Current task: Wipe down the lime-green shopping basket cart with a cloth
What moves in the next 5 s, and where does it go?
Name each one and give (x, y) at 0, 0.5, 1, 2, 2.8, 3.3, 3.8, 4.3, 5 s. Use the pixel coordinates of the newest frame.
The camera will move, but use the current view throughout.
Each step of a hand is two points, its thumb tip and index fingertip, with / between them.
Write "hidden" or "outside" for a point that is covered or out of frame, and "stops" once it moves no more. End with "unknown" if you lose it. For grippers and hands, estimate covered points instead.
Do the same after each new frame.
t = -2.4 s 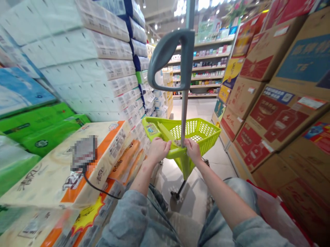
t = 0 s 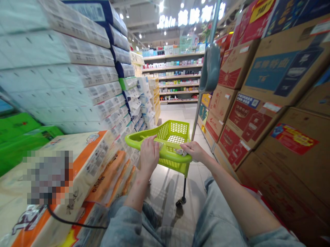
lime-green shopping cart: (166, 143) (165, 142) (169, 142) (170, 143) (172, 142) (174, 142) (172, 140) (173, 137) (175, 140)
patterned off-white cloth: (181, 151) (176, 150) (179, 145) (186, 142) (172, 138) (191, 136) (195, 138) (185, 125) (181, 132)
left hand: (156, 143)/(157, 137) (154, 144)/(155, 140) (163, 148)/(161, 147) (159, 142)/(154, 149) (167, 145)/(164, 151) (169, 145)/(166, 151) (169, 145)/(167, 151) (171, 145)/(168, 152) (170, 129)/(172, 131)
right hand: (180, 145)/(188, 153) (179, 150)/(178, 154) (179, 143)/(181, 149) (189, 139)/(190, 144) (173, 138)/(171, 137) (195, 133)/(195, 138) (191, 130)/(190, 128) (190, 122)/(188, 118) (199, 126)/(197, 122)

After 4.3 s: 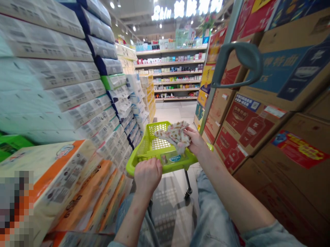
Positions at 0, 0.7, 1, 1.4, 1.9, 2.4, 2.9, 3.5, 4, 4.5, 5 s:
lime-green shopping cart: (164, 147) (164, 152) (164, 153) (164, 153) (164, 153) (164, 153) (163, 149) (164, 151) stops
patterned off-white cloth: (176, 135) (171, 143) (170, 148) (188, 144) (174, 158) (176, 157) (183, 153) (180, 155) (184, 156) (188, 158) (192, 147)
left hand: (159, 161)/(156, 167) (157, 142)/(161, 143) (162, 145)/(167, 142) (161, 142)/(165, 145) (150, 141)/(152, 139) (151, 146)/(152, 144) (157, 155)/(160, 163) (155, 158)/(156, 167) (157, 161)/(158, 170) (157, 162)/(159, 173) (159, 162)/(161, 173)
right hand: (182, 131)/(180, 126) (192, 136)/(190, 130) (181, 137)/(179, 135) (196, 131)/(192, 135) (174, 148)/(175, 142) (177, 149)/(175, 144) (179, 145)/(179, 140) (175, 144)/(179, 149) (177, 145)/(182, 151) (183, 148)/(182, 151) (193, 137)/(195, 143)

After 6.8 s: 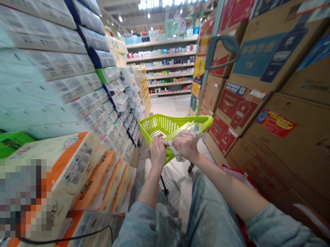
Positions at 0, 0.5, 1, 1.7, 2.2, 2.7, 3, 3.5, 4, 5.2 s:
lime-green shopping cart: (167, 134) (167, 134) (167, 135) (166, 136) (166, 136) (165, 136) (164, 135) (164, 136) (162, 138) (161, 141)
patterned off-white cloth: (178, 146) (178, 148) (179, 146) (181, 151) (181, 151) (184, 146) (185, 148) (187, 146) (193, 139) (199, 144)
left hand: (159, 138)/(163, 136) (159, 137)/(165, 137) (160, 138)/(167, 141) (165, 141)/(172, 141) (166, 141)/(172, 141) (170, 142)/(174, 142) (170, 141)/(175, 141) (173, 143)/(176, 141) (167, 142)/(169, 141) (174, 145)/(173, 148)
right hand: (173, 140)/(176, 146) (170, 142)/(173, 145) (172, 139)/(177, 145) (173, 146)/(178, 152) (173, 157)/(180, 151) (184, 141)/(185, 148) (180, 161)/(184, 151) (182, 152)/(188, 148) (192, 136)/(190, 143) (178, 145)/(181, 145)

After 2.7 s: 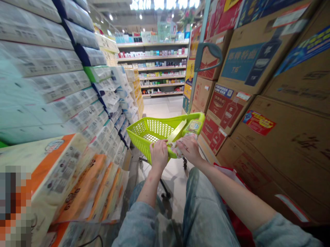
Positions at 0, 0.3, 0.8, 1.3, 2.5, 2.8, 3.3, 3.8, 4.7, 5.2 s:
lime-green shopping cart: (159, 137) (158, 137) (158, 137) (156, 139) (155, 142) (155, 143) (155, 143) (155, 144) (154, 143) (157, 141)
patterned off-white cloth: (178, 147) (179, 148) (181, 147) (187, 139) (193, 144) (192, 146) (186, 141) (186, 143) (185, 140) (188, 137)
left hand: (164, 143)/(169, 143) (164, 142)/(169, 142) (167, 144)/(170, 142) (161, 143)/(163, 142) (168, 146)/(167, 149) (168, 147)/(169, 148) (168, 145)/(170, 147) (167, 147)/(168, 149) (167, 146)/(169, 147) (174, 146)/(173, 141)
right hand: (178, 142)/(180, 149) (174, 162)/(179, 152) (177, 153)/(183, 148) (186, 136)/(184, 143) (172, 146)/(175, 146) (172, 144)/(175, 146) (184, 138)/(187, 141) (179, 140)/(183, 144) (184, 139)/(188, 142) (187, 133)/(191, 137)

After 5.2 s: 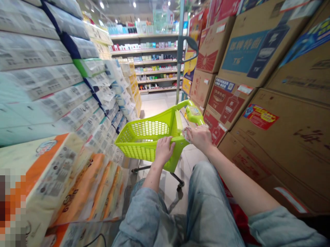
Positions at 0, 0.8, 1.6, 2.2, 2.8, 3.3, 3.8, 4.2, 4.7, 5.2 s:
lime-green shopping cart: (156, 139) (160, 143) (161, 143) (160, 143) (164, 142) (164, 143) (161, 141) stops
patterned off-white cloth: (188, 133) (208, 133) (187, 127) (180, 119) (184, 121) (187, 120) (191, 135) (210, 125) (208, 142) (191, 151)
left hand: (174, 143)/(173, 138) (184, 148)/(181, 145) (182, 147)/(175, 151) (179, 147)/(177, 154) (183, 147)/(179, 152) (185, 145)/(181, 149) (180, 144)/(179, 144) (181, 143)/(177, 147) stops
right hand: (187, 129)/(192, 133) (192, 132)/(196, 134) (180, 133)/(186, 124) (178, 124)/(176, 113) (182, 127)/(183, 115) (191, 134)/(190, 131) (193, 148)/(189, 136) (205, 135)/(210, 122) (199, 148)/(199, 141) (189, 153)/(188, 153)

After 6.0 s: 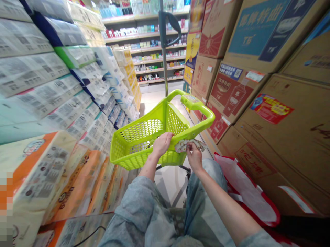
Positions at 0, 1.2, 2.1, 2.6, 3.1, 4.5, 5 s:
patterned off-white cloth: (189, 145) (162, 148) (179, 135) (164, 145) (158, 147) (184, 125) (164, 143)
left hand: (171, 134)/(174, 136) (153, 145)/(151, 152) (154, 144)/(152, 151) (153, 145)/(152, 149) unknown
right hand: (187, 147)/(185, 146) (163, 146)/(165, 143) (182, 131)/(183, 130) (165, 143)/(166, 142) (159, 147)/(161, 146) (186, 133)/(185, 132) (168, 147)/(165, 144)

